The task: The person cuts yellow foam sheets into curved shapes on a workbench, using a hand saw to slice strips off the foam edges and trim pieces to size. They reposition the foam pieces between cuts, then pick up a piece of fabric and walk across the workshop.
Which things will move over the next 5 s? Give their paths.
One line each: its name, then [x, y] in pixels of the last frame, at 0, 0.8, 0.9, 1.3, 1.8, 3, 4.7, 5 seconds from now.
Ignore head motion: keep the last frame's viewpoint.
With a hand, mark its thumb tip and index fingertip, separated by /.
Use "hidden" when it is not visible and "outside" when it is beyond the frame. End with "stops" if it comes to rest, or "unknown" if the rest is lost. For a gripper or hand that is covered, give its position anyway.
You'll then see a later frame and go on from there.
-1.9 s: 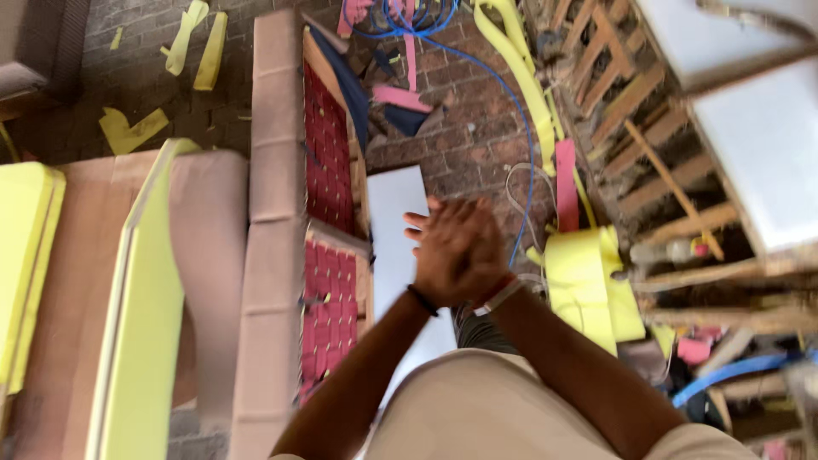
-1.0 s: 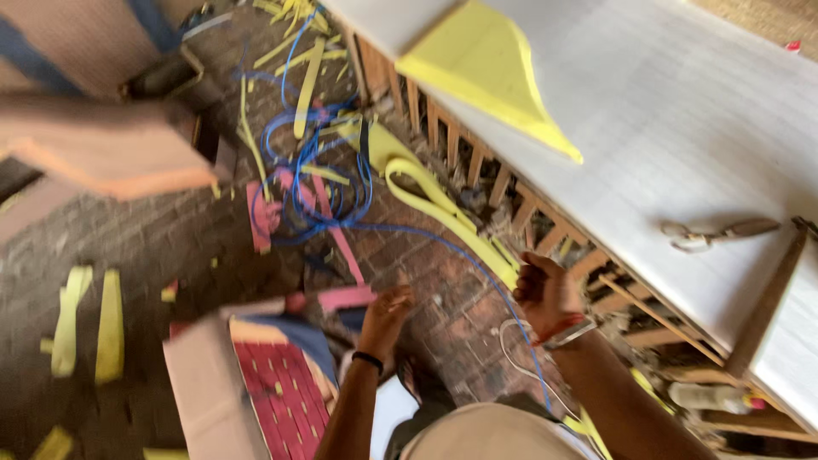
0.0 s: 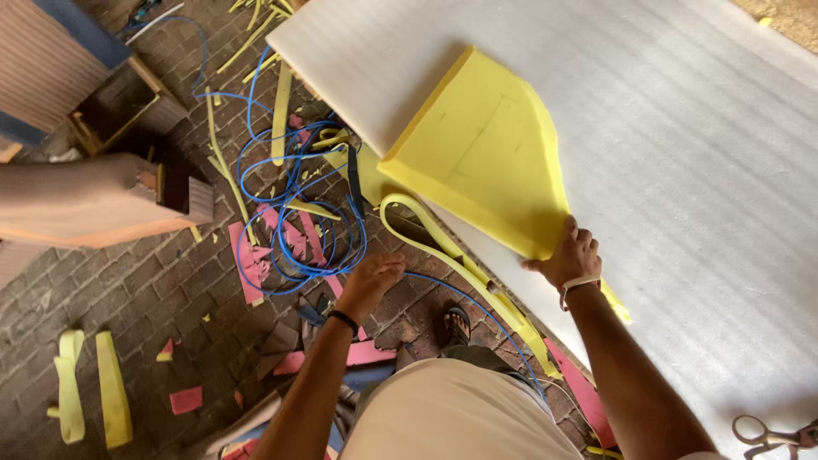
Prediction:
large curved yellow foam piece: [488, 156] [537, 294] [534, 315] [509, 405] outside outside outside outside
brown and navy fabric bundle: hidden [531, 178] [531, 178] [552, 262] outside outside outside outside
left hand: [397, 268]/[401, 257] [449, 206]/[449, 196] [470, 213]/[467, 190] [509, 205]/[477, 174] outside outside unknown
right hand: [522, 266]/[573, 213] [521, 347]/[583, 321] [508, 362]/[576, 340] [467, 437]/[557, 438] outside outside outside outside

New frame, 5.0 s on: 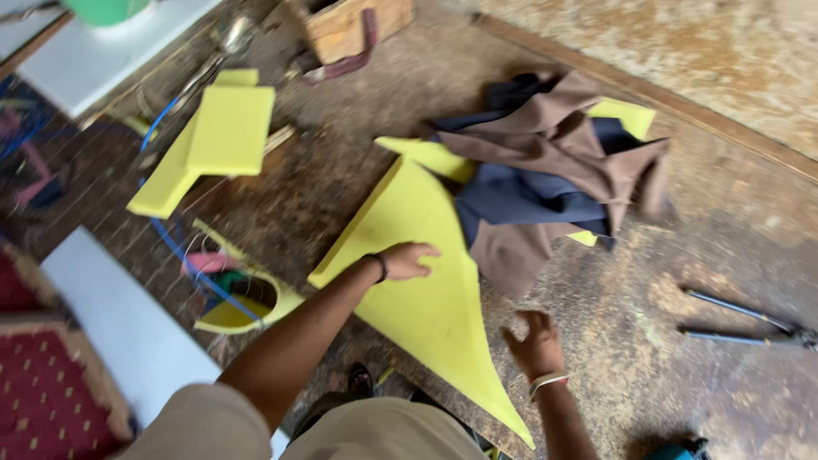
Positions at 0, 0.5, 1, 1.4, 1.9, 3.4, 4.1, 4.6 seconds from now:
left hand: [426, 272]/[436, 252] [183, 333]/[187, 320] [37, 381]/[48, 368] outside outside outside outside outside
right hand: [499, 331]/[514, 313] [337, 270]/[341, 247] [184, 290]/[190, 272] [67, 238]/[77, 225] outside outside outside outside

